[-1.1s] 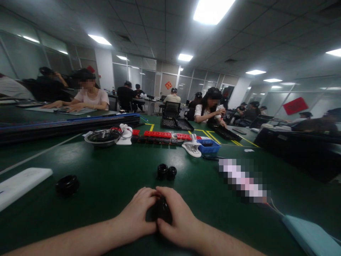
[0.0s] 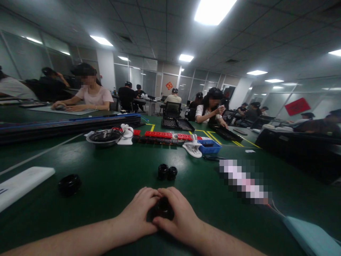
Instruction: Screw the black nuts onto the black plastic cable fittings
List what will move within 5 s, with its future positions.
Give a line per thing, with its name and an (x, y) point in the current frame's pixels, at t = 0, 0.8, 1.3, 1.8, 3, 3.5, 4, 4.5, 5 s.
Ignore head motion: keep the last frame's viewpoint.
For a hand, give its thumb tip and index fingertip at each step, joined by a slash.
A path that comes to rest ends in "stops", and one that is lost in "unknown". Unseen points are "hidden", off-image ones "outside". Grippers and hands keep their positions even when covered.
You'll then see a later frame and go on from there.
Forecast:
right hand: (156, 223)/(157, 192) (163, 223)/(155, 192) (164, 223)/(155, 194) (164, 220)/(157, 190) (160, 225)/(159, 186) (162, 221)/(157, 188) (165, 218)/(160, 188) stops

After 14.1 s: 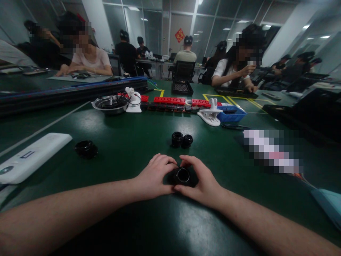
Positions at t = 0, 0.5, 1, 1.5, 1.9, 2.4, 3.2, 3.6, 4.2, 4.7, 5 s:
right hand: (177, 186)/(179, 157) (179, 183)/(179, 155) (181, 181)/(181, 155) (180, 183)/(176, 161) (176, 186)/(176, 159) (178, 183)/(178, 154) (174, 189)/(176, 160) (177, 185)/(179, 157) (177, 185)/(179, 159) (178, 186)/(181, 157) (181, 183)/(176, 167)

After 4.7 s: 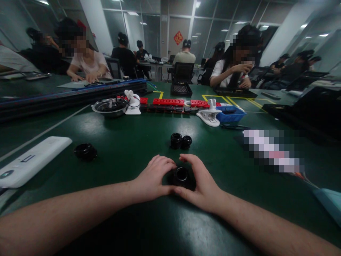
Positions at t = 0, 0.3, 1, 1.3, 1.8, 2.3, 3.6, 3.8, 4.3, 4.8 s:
black plastic nut: (181, 175) (182, 175) (181, 176) (182, 175) (182, 175) (182, 175) (188, 164) (187, 165) (186, 168) (176, 196)
black threaded cable fitting body: (173, 178) (174, 178) (173, 179) (173, 179) (173, 179) (173, 179) (175, 174) (146, 164) (108, 157) (105, 157)
left hand: (178, 191)/(178, 173) (177, 189)/(178, 171) (178, 190)/(178, 173) (177, 190)/(178, 172) (178, 190)/(178, 173) (178, 190)/(178, 173) (176, 184)/(175, 168) (150, 171)/(145, 158) (112, 167)/(115, 150) (175, 207)/(183, 183)
right hand: (177, 188)/(180, 158) (180, 184)/(175, 168) (180, 186)/(175, 162) (176, 184)/(178, 166) (177, 184)/(178, 164) (176, 184)/(180, 161) (184, 170)/(185, 155) (184, 172)/(185, 157) (185, 176)/(182, 161) (180, 212)/(173, 185)

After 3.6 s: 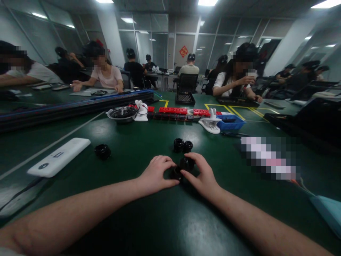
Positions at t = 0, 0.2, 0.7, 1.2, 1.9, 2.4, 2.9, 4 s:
black plastic nut: (187, 164) (186, 165) (186, 168) (176, 190) (120, 136) (114, 151) (117, 151) (117, 151)
black threaded cable fitting body: (176, 173) (151, 163) (121, 156) (118, 156) stops
left hand: (177, 182)/(176, 168) (154, 170)/(151, 159) (123, 165)/(126, 150) (174, 195)/(182, 179) (126, 143)/(127, 129) (122, 155)/(119, 146) (154, 152)/(149, 144) (177, 154)/(175, 140)
right hand: (184, 170)/(185, 156) (184, 171)/(185, 158) (184, 174)/(182, 161) (178, 201)/(174, 177) (180, 186)/(175, 170) (180, 183)/(175, 171) (183, 182)/(178, 174) (186, 173)/(181, 169)

